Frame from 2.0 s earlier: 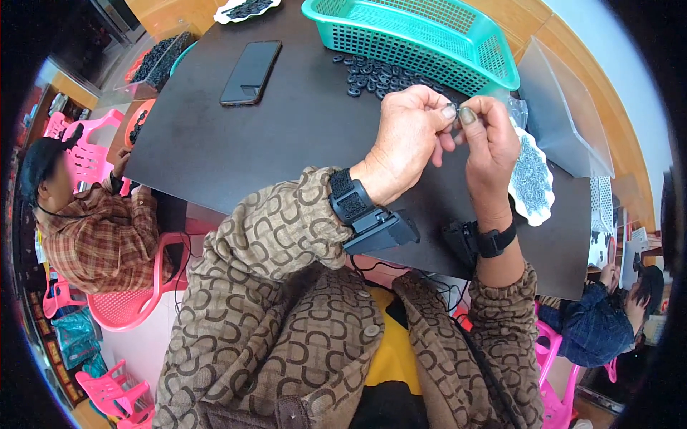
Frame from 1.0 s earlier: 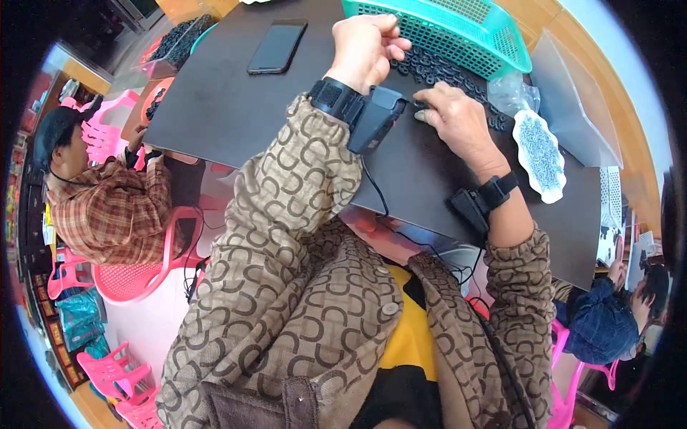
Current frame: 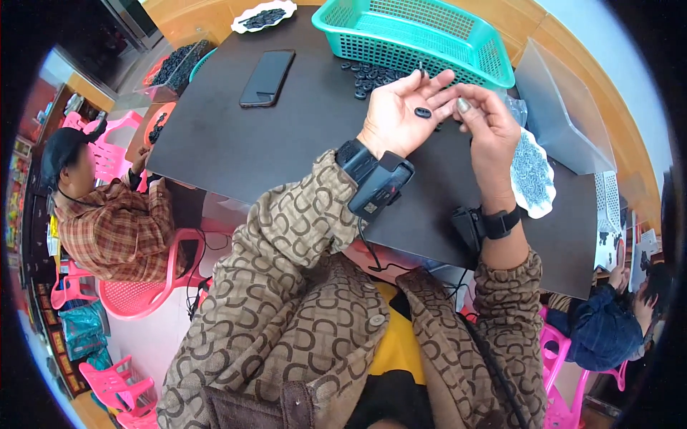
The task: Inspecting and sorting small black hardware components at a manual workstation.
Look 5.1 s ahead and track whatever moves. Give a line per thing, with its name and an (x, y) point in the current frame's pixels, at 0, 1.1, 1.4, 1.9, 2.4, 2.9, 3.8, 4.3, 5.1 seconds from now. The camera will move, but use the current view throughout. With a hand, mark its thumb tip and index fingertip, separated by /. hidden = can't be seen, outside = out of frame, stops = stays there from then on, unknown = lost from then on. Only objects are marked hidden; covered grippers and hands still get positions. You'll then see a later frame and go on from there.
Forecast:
black oval plastic piece with pins: (422, 72) (440, 75) (446, 79) (458, 103) (460, 100) (460, 98) (460, 95) (456, 96) (476, 104)
black oval plastic piece: (423, 112) (428, 118) (437, 119) (474, 101) (469, 99) (469, 96) (469, 98) (465, 98) (486, 106)
left hand: (409, 82)/(423, 88) (423, 82)/(448, 89) (429, 87)/(447, 97) (447, 104)/(448, 109) (442, 102)/(441, 110) (450, 104)/(450, 108) (451, 104)/(452, 111) (453, 105)/(454, 110) (456, 100)/(477, 120)
right hand: (454, 116)/(451, 107) (431, 136)/(429, 125) (440, 134)/(440, 126) (482, 112)/(469, 102) (476, 111)/(465, 97) (473, 111)/(467, 96) (478, 110)/(462, 95) (468, 116)/(464, 97) (480, 126)/(482, 102)

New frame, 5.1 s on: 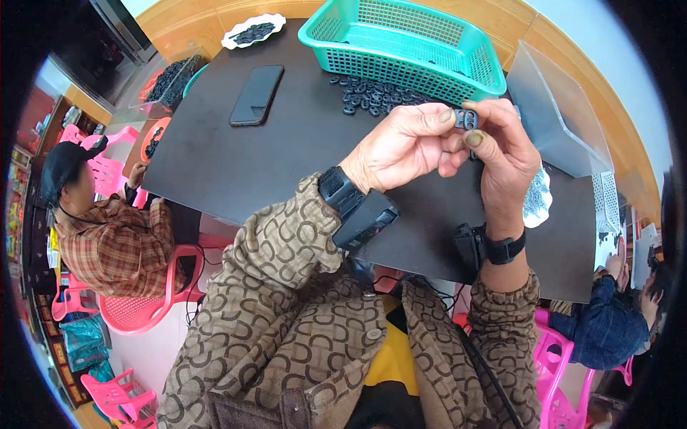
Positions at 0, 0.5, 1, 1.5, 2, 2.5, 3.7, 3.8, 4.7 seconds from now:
white scalloped dish of metal pins: (536, 194) (536, 194) (536, 194) (536, 194) (536, 194) (518, 177) (505, 163) stops
black oval plastic piece with pins: (459, 118) (460, 119) (462, 123) (480, 137) hidden hidden hidden hidden hidden
black oval plastic piece: (470, 119) (468, 120) (468, 123) (485, 138) hidden hidden hidden hidden hidden
left hand: (437, 116)/(461, 135) (438, 112)/(472, 139) (447, 122)/(467, 140) (458, 139)/(469, 152) (437, 146)/(439, 147) (466, 169)/(471, 154) (468, 202)/(485, 182) (470, 208)/(488, 186) (479, 314)/(503, 308)
right hand: (464, 142)/(466, 115) (453, 144)/(461, 115) (453, 145)/(462, 120) (477, 151)/(481, 139) (548, 163)/(554, 140) (510, 224)/(516, 207) (563, 247)/(567, 235) (562, 253)/(566, 240) (527, 241)/(541, 235)

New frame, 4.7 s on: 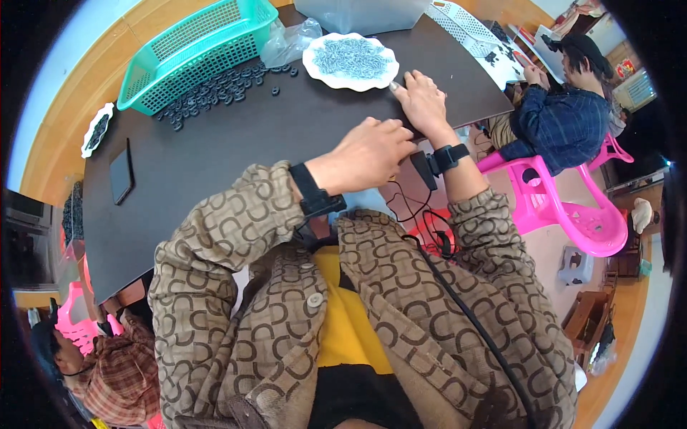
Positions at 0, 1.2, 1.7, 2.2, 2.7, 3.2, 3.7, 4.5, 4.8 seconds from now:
white scalloped dish of metal pins: (350, 61) (350, 61) (350, 61) (350, 61) (329, 70) (323, 73) (330, 76) (327, 83) (316, 88)
loose metal pins: hidden (398, 93) (376, 113) (354, 108) (354, 108) (354, 108) (354, 108) (363, 45) (367, 52)
left hand: (392, 185)/(410, 161) (375, 181)/(380, 151) (354, 202)/(361, 178) (378, 205)/(382, 169) (380, 185)/(376, 150) (288, 100)/(273, 94) (289, 93)/(288, 87) (285, 94)/(284, 93) (275, 97)/(274, 94)
right hand: (394, 98)/(408, 85) (407, 75)/(398, 70) (393, 94)/(384, 89) (400, 70)/(392, 75) (366, 77)/(368, 80) (379, 61)/(382, 67) (374, 46)/(375, 51) (361, 40)/(357, 44) (352, 36)/(346, 40)

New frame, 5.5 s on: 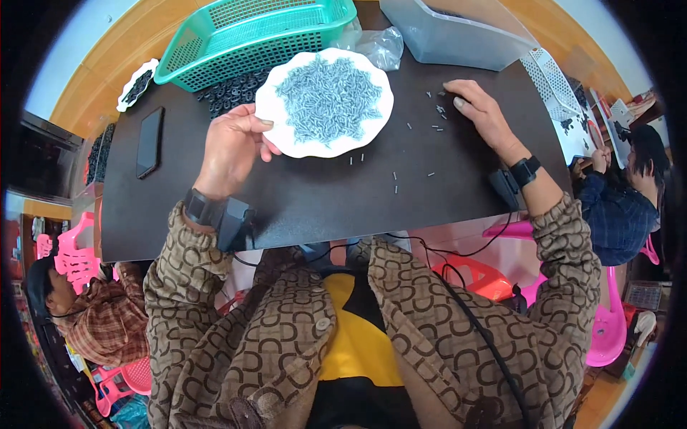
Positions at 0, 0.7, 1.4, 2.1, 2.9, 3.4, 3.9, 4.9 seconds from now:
white scalloped dish of metal pins: (324, 102) (307, 101) (377, 207) (474, 366) (492, 279) (469, 289) (460, 292) (486, 295)
loose metal pins: (438, 113) (418, 146) (422, 168) (425, 195) (448, 167) (474, 220) (470, 238) (488, 267)
left hand: (264, 133)/(269, 123) (245, 135)/(253, 129) (324, 179)/(331, 167) (411, 227)/(409, 159) (444, 170)/(439, 125) (451, 283)/(451, 216) (445, 290)/(428, 216) (510, 260)/(502, 192)
right hand: (466, 99)/(452, 96) (422, 114)/(404, 110) (467, 170)/(445, 149) (500, 337)/(499, 309) (503, 289)/(500, 271) (484, 281)/(478, 262) (475, 274)/(467, 256) (492, 272)/(483, 254)

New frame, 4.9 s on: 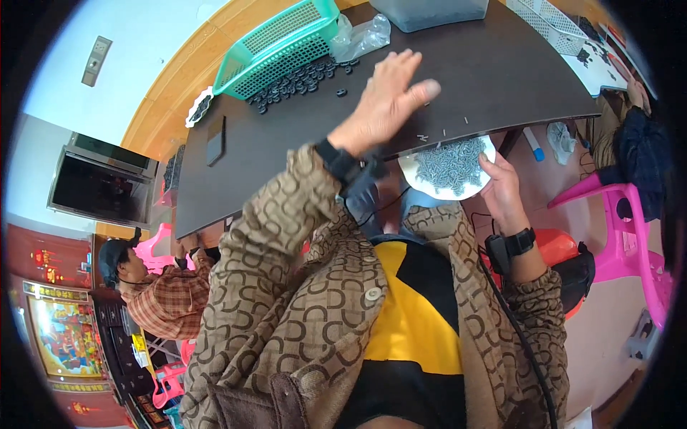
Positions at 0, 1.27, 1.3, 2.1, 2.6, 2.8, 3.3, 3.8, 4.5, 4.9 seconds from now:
white scalloped dish of metal pins: (448, 163) (477, 178) (480, 179) (471, 168) (477, 168) (461, 165) (475, 166) (478, 167) (485, 183) (489, 213)
left hand: (433, 108)/(413, 71) (516, 180)/(515, 127) (519, 178)/(517, 127) (468, 178)/(441, 117) (477, 194)/(463, 134) (459, 134)/(428, 89) (473, 196)/(461, 141) (471, 184)/(452, 135) (473, 231)/(487, 189) (454, 266)/(466, 217)
right hand: (478, 164)/(466, 152) (507, 168)/(495, 156) (509, 168)/(497, 157) (497, 161)/(485, 151) (494, 159)/(482, 149) (496, 154)/(483, 145) (488, 162)/(475, 152) (496, 163)/(485, 153) (503, 189)/(494, 177) (507, 243)/(500, 223)

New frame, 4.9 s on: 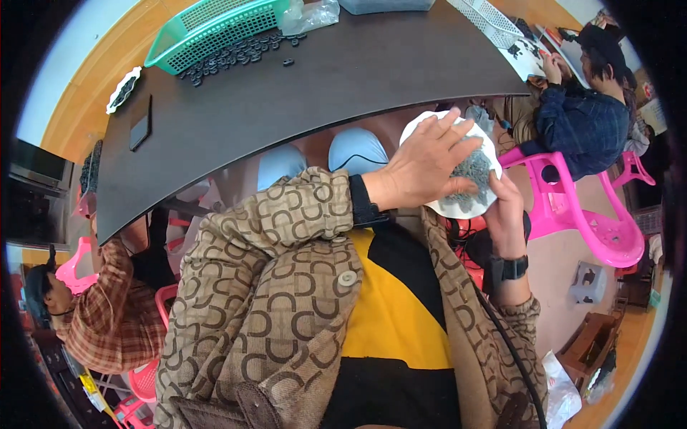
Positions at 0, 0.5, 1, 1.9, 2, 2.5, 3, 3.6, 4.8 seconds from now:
white scalloped dish of metal pins: (456, 166) (390, 64) (346, 34) (335, 31) (332, 32) (326, 28) (326, 28) (326, 28) hidden
black oval plastic piece: (288, 62) (288, 62) (288, 62) (288, 62) (288, 62) (288, 62) (280, 57) (239, 59) (239, 59)
left hand: (464, 199)/(473, 150) (348, 73)/(361, 80) (299, 39)/(312, 46) (286, 38)/(296, 39) (286, 39)/(296, 40) (239, 53)/(243, 51) (274, 60)/(266, 55) (237, 58)/(231, 60) (199, 70)/(199, 70)
right hand: (492, 182)/(478, 168) (444, 76)/(424, 74) (384, 34)/(383, 38) (334, 13)/(335, 15) (332, 16)/(332, 17) (345, 29)/(341, 27) (326, 34)/(322, 32) (319, 32)/(317, 32) (239, 27)/(235, 29)

